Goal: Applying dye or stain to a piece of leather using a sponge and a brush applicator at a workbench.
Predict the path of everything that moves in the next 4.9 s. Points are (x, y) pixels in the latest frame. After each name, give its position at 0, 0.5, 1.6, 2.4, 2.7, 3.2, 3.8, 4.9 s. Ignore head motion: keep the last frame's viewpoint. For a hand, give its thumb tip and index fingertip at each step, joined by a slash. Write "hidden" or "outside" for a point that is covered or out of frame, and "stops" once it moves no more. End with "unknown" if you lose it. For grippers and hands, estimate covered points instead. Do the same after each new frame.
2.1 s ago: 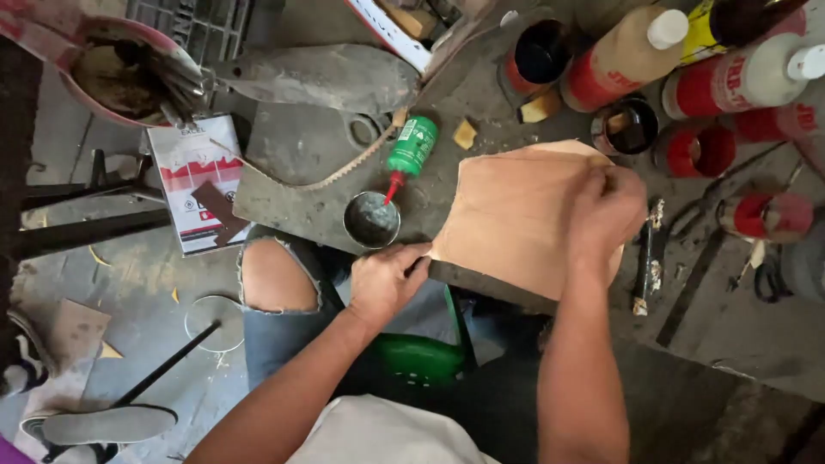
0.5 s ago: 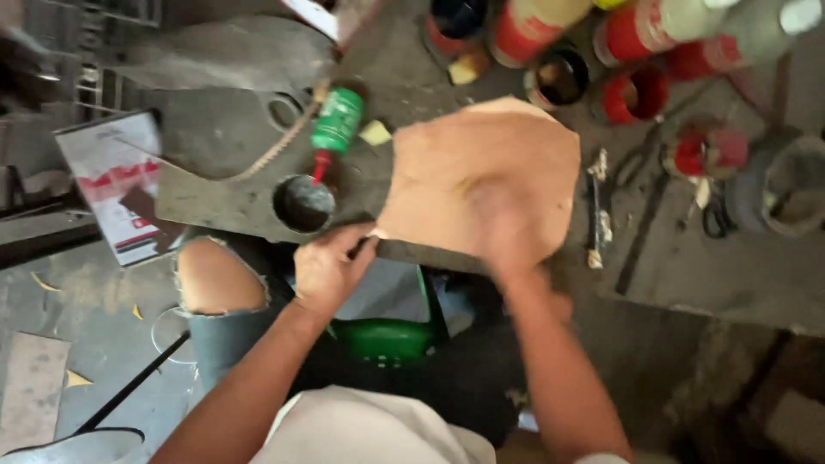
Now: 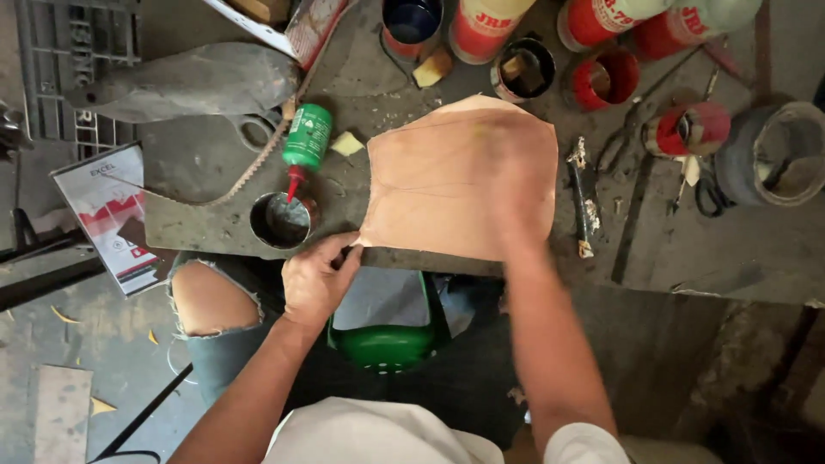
small yellow sponge: (486, 133) (401, 143) (542, 130) (537, 231) (447, 244) (494, 188) (548, 125) (523, 204)
left hand: (359, 249)/(357, 237) (360, 252)/(359, 238) (359, 250)/(358, 238) (360, 250)/(357, 239) (359, 252)/(357, 239) (361, 249)/(360, 238) (362, 251)/(361, 241) (331, 286)/(330, 285)
right hand: (495, 162)/(497, 158) (418, 155)/(414, 147) (547, 135)/(551, 135) (544, 239)/(543, 238) (449, 253)/(446, 249) (462, 194)/(461, 192) (551, 136)/(555, 133) (528, 208)/(535, 206)

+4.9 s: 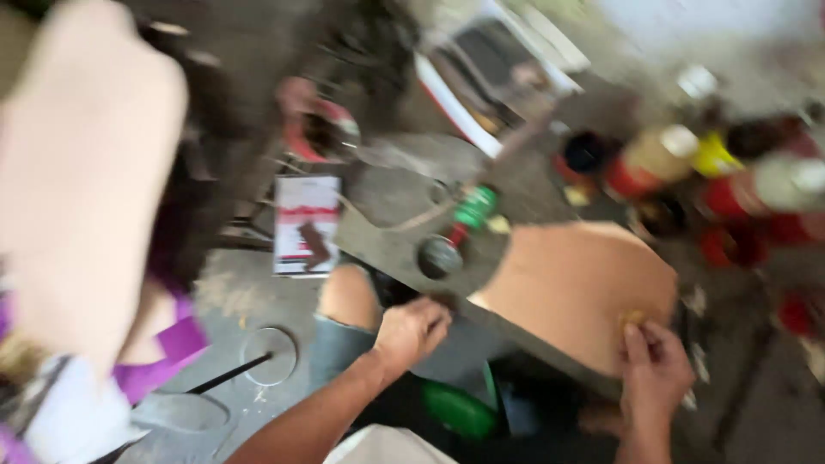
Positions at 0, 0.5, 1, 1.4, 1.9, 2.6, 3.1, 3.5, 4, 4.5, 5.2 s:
small yellow sponge: (632, 320) (272, 2) hidden hidden hidden hidden hidden hidden hidden hidden hidden
brown-stained yellow sponge: (577, 193) (577, 193) (577, 193) (577, 193) (577, 193) (577, 193) (577, 193) (584, 198) (586, 249) (532, 315) (521, 331)
dark crusted bar tool: (713, 307) (713, 307) (713, 307) (713, 307) (720, 327) (717, 335) (740, 334) stops
left hand: (442, 323)/(441, 322) (382, 303)/(369, 271) (372, 290)/(366, 269) (380, 293)/(367, 262) (376, 294)/(366, 265) (377, 295)/(365, 268) (380, 296)/(366, 268) (380, 298)/(366, 269) (411, 316)/(410, 301) (537, 327)/(532, 299) (516, 343)/(510, 321)
right hand: (636, 324)/(643, 325) (281, 18)/(297, 11) unknown

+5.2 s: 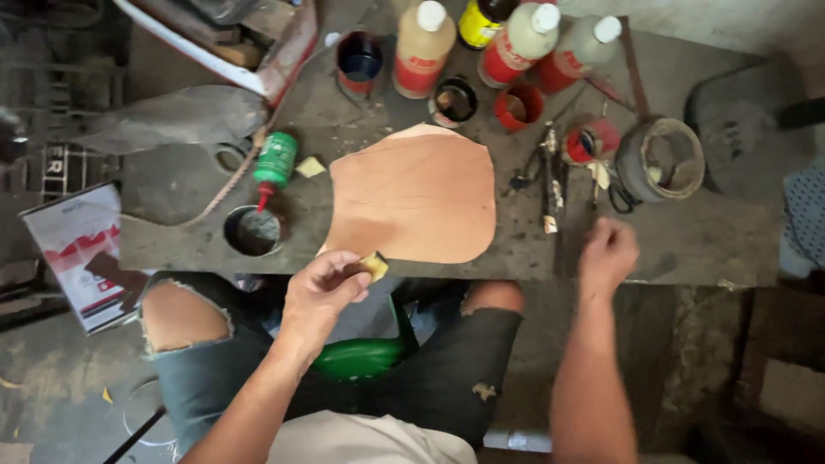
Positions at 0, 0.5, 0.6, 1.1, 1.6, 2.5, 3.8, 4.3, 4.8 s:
brown-stained yellow sponge: (370, 266) (411, 274) (422, 274) (429, 270) (529, 229) (636, 196) (631, 187) (531, 206) (463, 251)
black-handled scissors: (620, 189) (623, 192) (621, 193) (640, 235) (576, 299) (613, 248) (606, 208) (604, 218) (604, 218)
left hand: (370, 278)/(360, 260) (405, 288)/(395, 267) (415, 286)/(405, 265) (417, 284)/(413, 266) (519, 235)/(509, 215) (625, 199)/(618, 187) (611, 207)/(608, 158) (521, 221)/(520, 180) (459, 250)/(468, 232)
right hand: (606, 220)/(595, 236) (628, 198)/(634, 192) (622, 204)/(629, 194) (633, 262)/(644, 269) (579, 329)/(559, 321) (594, 264)/(592, 284) (599, 234)/(611, 228) (519, 232)/(536, 199) (465, 255)/(484, 226)

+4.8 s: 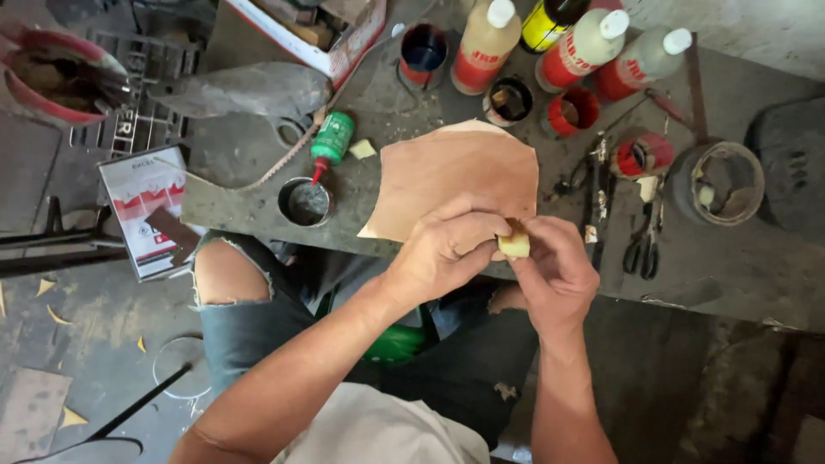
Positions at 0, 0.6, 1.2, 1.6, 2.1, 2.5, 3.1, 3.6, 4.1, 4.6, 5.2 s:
brown-stained yellow sponge: (513, 241) (464, 257) (557, 145) (530, 157) (505, 157) (553, 163) (544, 200) stops
red dye cup: (571, 111) (571, 111) (576, 114) (546, 124) (523, 121) (577, 135) stops
tan dye bottle with red label: (485, 49) (485, 49) (485, 49) (485, 49) (485, 49) (485, 49) (485, 49) (537, 33) (567, 218) (593, 282) (589, 254)
white bottle cap: (500, 13) (500, 13) (500, 13) (500, 13) (500, 13) (500, 13) (500, 13) (580, 9) (626, 219) (642, 294) (631, 256)
left hand: (504, 243)/(517, 225) (466, 269)/(463, 247) (266, 286)/(267, 274) (262, 285)/(253, 253) (261, 284)/(253, 255) (261, 283)/(254, 255) (262, 283)/(255, 255) (255, 297)/(256, 287) (509, 158)/(519, 142) (509, 89)/(519, 39) (599, 295)/(617, 222)
right hand: (507, 251)/(530, 223) (474, 269)/(479, 250) (563, 149)/(570, 138) (536, 161)/(541, 146) (511, 162)/(516, 147) (556, 164)/(565, 155) (529, 66)/(543, 44) (575, 0)/(596, 17) (610, 209)/(627, 213) (627, 285)/(643, 288) (629, 225)/(629, 250)

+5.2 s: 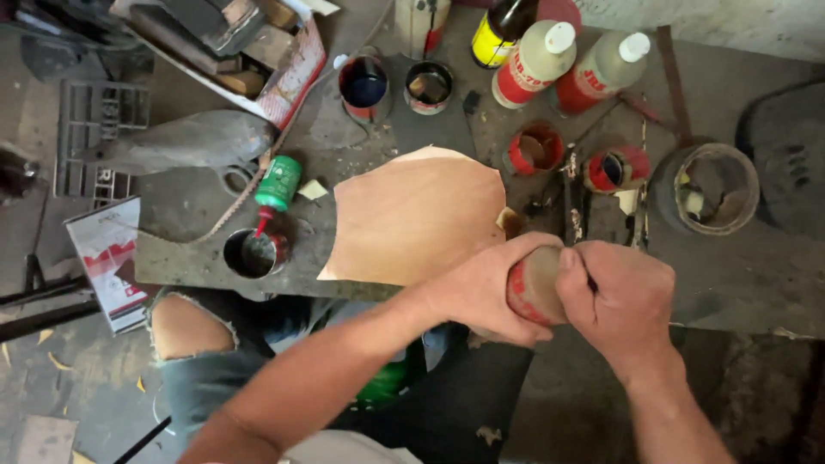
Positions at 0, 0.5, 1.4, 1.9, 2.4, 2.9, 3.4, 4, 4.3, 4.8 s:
tan dye bottle with red label: (539, 286) (513, 258) (471, 135) (470, 125) (473, 132) (495, 146) (467, 235) (466, 266) (508, 260) (591, 241)
white bottle cap: (581, 290) (554, 253) (604, 285) (603, 283) (613, 252) (574, 173) (532, 228) (529, 258) (553, 253) (654, 232)
left hand: (542, 339)/(563, 252) (515, 304)/(537, 230) (477, 169)/(498, 108) (480, 143)/(506, 106) (485, 155)/(503, 108) (505, 185)/(505, 112) (487, 284)/(509, 223) (481, 309)/(499, 254) (512, 302)/(534, 232) (564, 285)/(583, 182)
right hand: (570, 258)/(578, 282) (551, 280)/(545, 232) (601, 296)/(604, 274) (602, 296)/(604, 275) (608, 262)/(614, 245) (572, 188)/(586, 162) (534, 238)/(523, 213) (530, 270)/(533, 256) (553, 268)/(554, 250) (645, 238)/(653, 220)

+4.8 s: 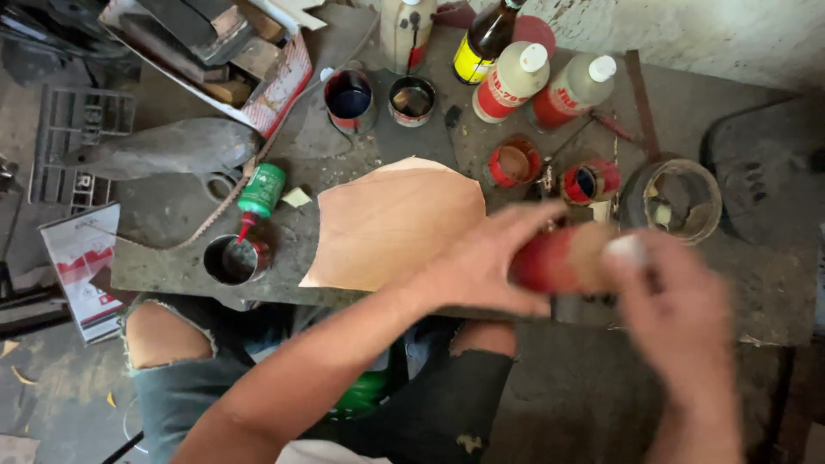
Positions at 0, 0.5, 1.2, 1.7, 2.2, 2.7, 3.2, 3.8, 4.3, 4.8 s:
brown-stained yellow sponge: (491, 235) (491, 235) (491, 235) (491, 235) (491, 235) (491, 235) (510, 224) (468, 132) hidden hidden
red dye cup: (513, 162) (513, 162) (513, 162) (474, 151) (438, 135) stops
tan dye bottle with red label: (567, 260) (652, 65) (642, 54) stops
white bottle cap: (625, 253) (697, 46) (666, 39) stops
left hand: (542, 302)/(559, 204) (424, 278)/(421, 276) (180, 328)/(139, 302) (191, 314)/(149, 300) (194, 314)/(152, 302) (187, 308)/(139, 295) (190, 303)/(148, 304) stops
right hand: (618, 258)/(625, 241) (690, 41)/(703, 50) (503, 186)/(554, 142) (454, 177)/(487, 130) (421, 160)/(447, 108) (519, 181)/(520, 175) (508, 240)/(516, 224) (487, 143)/(492, 112) (449, 129)/(444, 116) (451, 127)/(445, 115)

